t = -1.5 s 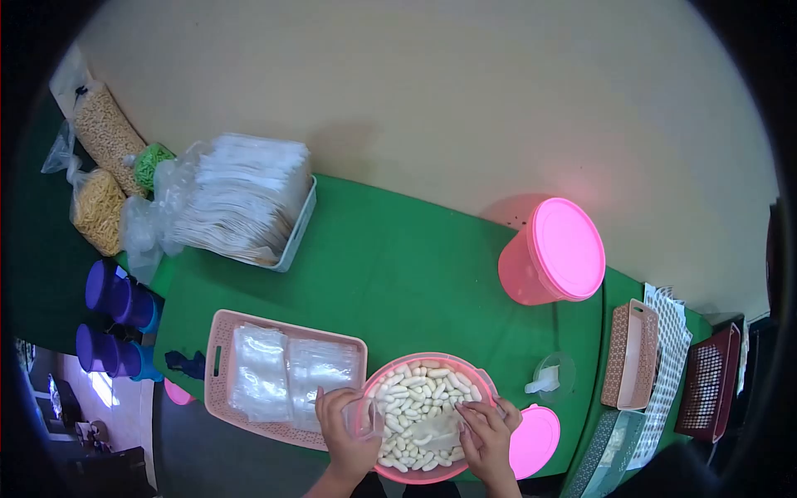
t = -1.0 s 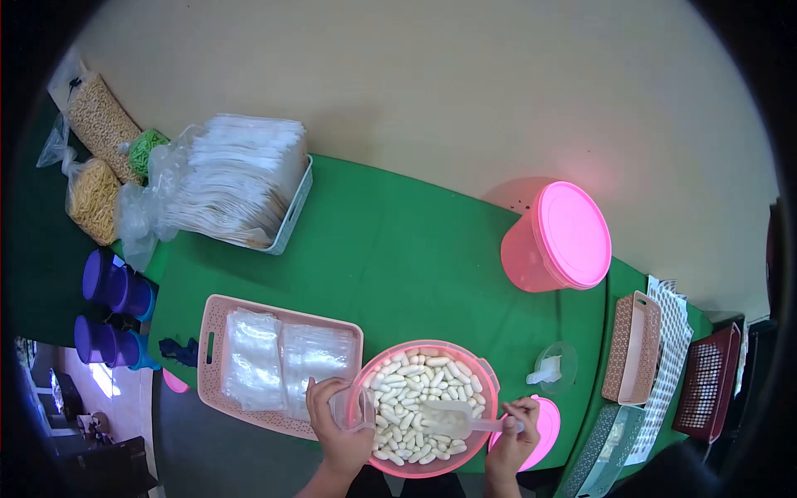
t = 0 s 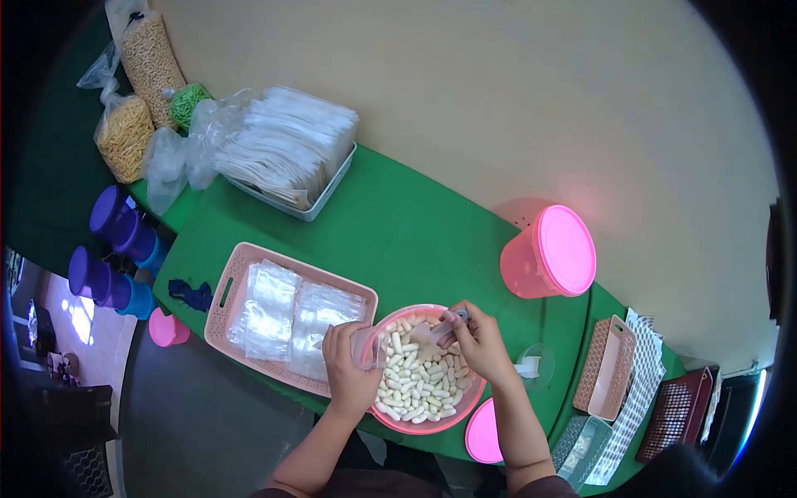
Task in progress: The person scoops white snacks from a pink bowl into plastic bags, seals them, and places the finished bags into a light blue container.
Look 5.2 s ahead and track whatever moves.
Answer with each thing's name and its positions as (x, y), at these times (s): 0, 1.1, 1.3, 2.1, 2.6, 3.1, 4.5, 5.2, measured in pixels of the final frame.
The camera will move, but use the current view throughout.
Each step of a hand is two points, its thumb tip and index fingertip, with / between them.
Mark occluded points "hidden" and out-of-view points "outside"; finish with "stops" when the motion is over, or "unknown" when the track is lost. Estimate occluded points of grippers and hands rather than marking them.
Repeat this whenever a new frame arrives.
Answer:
translucent plastic scoop: (433, 334) (433, 352) (429, 355) (437, 364) (473, 436) (472, 412) (463, 395) (483, 467)
clear zip bag: (369, 349) (368, 360) (369, 364) (380, 373) (436, 414) (351, 412) (242, 368) (419, 416)
left hand: (378, 351)/(364, 327) (382, 354)/(367, 329) (381, 356)/(366, 329) (396, 355)/(384, 319) (422, 423)/(458, 392) (367, 373)/(363, 344) (289, 342)/(284, 311) (419, 418)/(435, 371)
right hand: (449, 315)/(445, 321) (462, 346)/(448, 338) (466, 352)/(452, 344) (490, 377)/(475, 371) (529, 455)/(510, 446) (497, 417)/(494, 415) (503, 433)/(493, 424) outside/(509, 495)

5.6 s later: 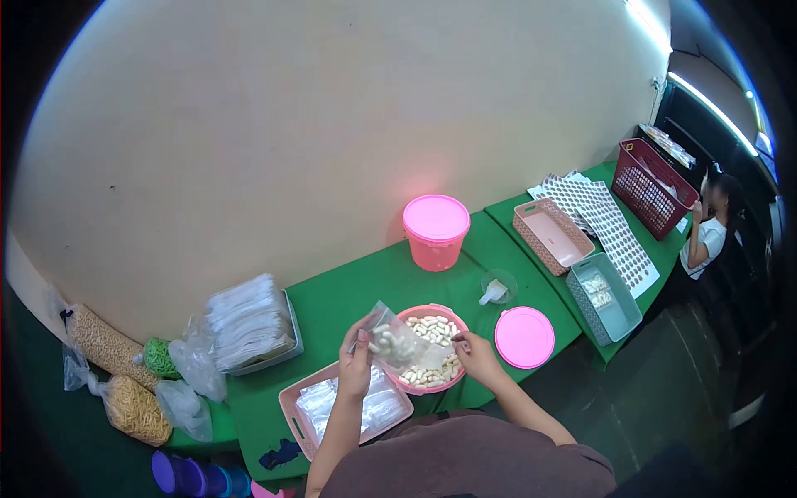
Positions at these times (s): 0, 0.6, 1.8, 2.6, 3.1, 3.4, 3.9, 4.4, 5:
clear zip bag: (391, 337) (430, 374) (442, 405) (614, 312) stops
clear zip bag: hidden hidden hidden (361, 380) (348, 350) (385, 382) (380, 390) (387, 394) (394, 400)
left hand: (364, 332)/(372, 314) (409, 354)/(408, 344) (386, 378)/(396, 368) (346, 384)/(341, 384) (343, 373)/(335, 370) (382, 400)/(368, 381) (389, 398)/(370, 389) (401, 402)/(387, 371) (412, 406)/(398, 376)
right hand: (452, 348)/(453, 341) (429, 352)/(422, 350) (454, 383)/(442, 373) (573, 331)/(579, 326) (501, 327)/(500, 315) (425, 384)/(417, 363) (412, 388)/(407, 369) (405, 395)/(396, 376) (405, 392)/(402, 359)

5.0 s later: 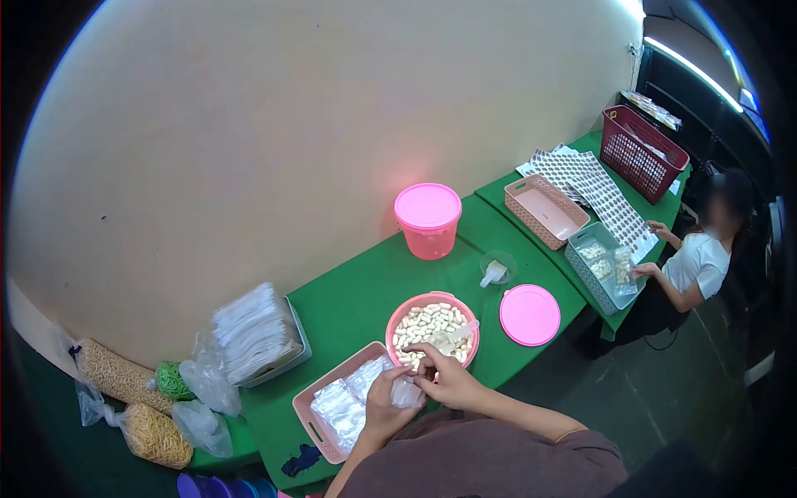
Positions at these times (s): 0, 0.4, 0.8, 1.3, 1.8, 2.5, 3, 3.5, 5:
translucent plastic scoop: (450, 339) (450, 339) (450, 339) (439, 341) (423, 324) (425, 329) (432, 329) (435, 296) (431, 326)
clear zip bag: (405, 391) (395, 386) (380, 388) (315, 385) (324, 390) (372, 364) (414, 345) (390, 337) (494, 294)
left hand: (423, 396)/(406, 367) (411, 389)/(400, 373) (383, 381)/(354, 369) (310, 376)/(286, 377) (339, 384)/(313, 375) (390, 374)/(370, 348) (431, 363)/(421, 327) (412, 342)/(381, 318) (364, 358)/(360, 348)
right hand: (414, 382)/(407, 350) (418, 376)/(411, 340) (404, 409)/(388, 359) (450, 341)/(453, 324) (432, 328)/(433, 327) (440, 321)/(447, 322) (437, 321)/(439, 308) (462, 273)/(451, 269) (523, 277)/(514, 278)

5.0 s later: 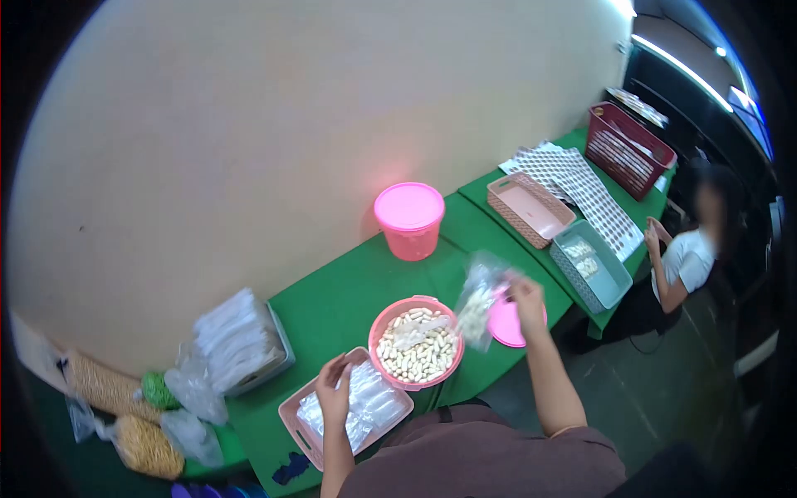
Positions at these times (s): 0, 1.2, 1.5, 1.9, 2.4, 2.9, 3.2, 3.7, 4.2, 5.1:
translucent plastic scoop: (416, 330) (416, 330) (416, 330) (416, 330) (416, 330) (416, 330) (416, 330) (411, 334) (456, 334) (422, 340)
clear zip bag: (479, 303) (574, 263) (574, 263) (574, 263) (574, 263) hidden hidden hidden hidden hidden
clear zip bag: hidden (333, 378) (376, 355) (406, 357) (391, 387) (367, 398) (368, 406) (318, 406) (331, 400) (365, 371)
left hand: (348, 368)/(344, 358) (323, 385)/(319, 375) (398, 401)/(391, 386) (392, 398)/(379, 381) (396, 405)/(369, 378) (379, 398)/(355, 383) (357, 395)/(336, 384) (332, 398)/(312, 391) (346, 395)/(327, 389) (381, 381)/(354, 354)
right hand: (510, 282)/(500, 283) (436, 326)/(435, 309) (396, 371)/(388, 369) (397, 396)/(399, 390) (394, 393)/(389, 381) (389, 415)/(376, 356) (392, 423)/(372, 393) (418, 337)/(414, 311) (453, 331)/(456, 319) (425, 337)/(433, 333)

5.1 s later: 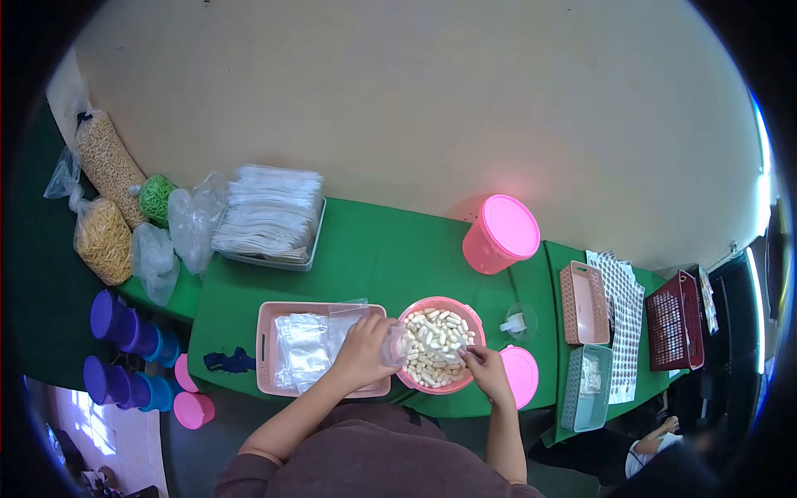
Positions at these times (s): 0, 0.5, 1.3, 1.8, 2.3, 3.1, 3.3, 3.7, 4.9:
translucent plastic scoop: (445, 346) (463, 354) (439, 327) (445, 333) (454, 341) (454, 340) (457, 336) (443, 352) (458, 351)
clear zip bag: (394, 345) (430, 353) (386, 326) (396, 333) (415, 345) (417, 341) (399, 328) (392, 339) (482, 373)
left hand: (399, 364)/(397, 324) (436, 374)/(447, 335) (400, 338)/(391, 309) (401, 344)/(395, 315) (417, 365)/(423, 331) (421, 363)/(424, 325) (416, 338)/(399, 313) (376, 319)/(400, 314) (383, 353)/(393, 341)
right hand: (461, 352)/(464, 351) (477, 357)/(486, 335) (462, 322)/(455, 318) (484, 328)/(477, 324) (501, 332)/(493, 326) (501, 334)/(492, 329) (499, 336)/(490, 332) (477, 337)/(491, 326) (526, 376)/(516, 378)

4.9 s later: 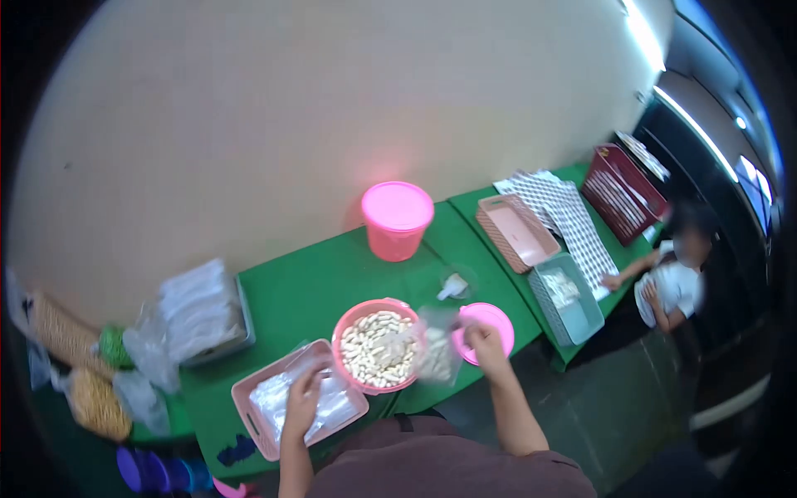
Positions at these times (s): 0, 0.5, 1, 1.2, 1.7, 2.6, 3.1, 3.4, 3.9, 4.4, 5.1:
pink bowl of white snacks: (380, 345) (380, 345) (380, 345) (380, 345) (399, 343) (449, 327) stops
clear zip bag: (437, 347) (567, 291) (567, 291) (567, 291) (567, 291) (567, 291) (567, 291) (567, 291) (567, 291) (567, 291) hidden
clear zip bag: hidden (309, 386) (284, 379) (259, 376) (330, 366) (370, 377) (372, 387) (370, 404) (370, 376) (467, 337) (452, 340)
left hand: (321, 377)/(326, 362) (322, 399)/(293, 385) (304, 394)/(282, 398) (288, 397)/(272, 400) (347, 367)/(343, 364) (381, 385)/(379, 386) (376, 399)/(378, 400) (367, 411)/(368, 410) (386, 390)/(388, 390) (466, 338)/(439, 320) (467, 343)/(468, 336)
right hand: (465, 329)/(457, 336) (550, 327)/(545, 326) (496, 306)/(492, 301) (482, 311)/(477, 305) (438, 337)/(431, 313) (535, 336)/(530, 342) (536, 336)/(531, 344) (542, 331)/(536, 340) (525, 309)/(521, 318) (473, 336)/(468, 337) (477, 334)/(476, 332)

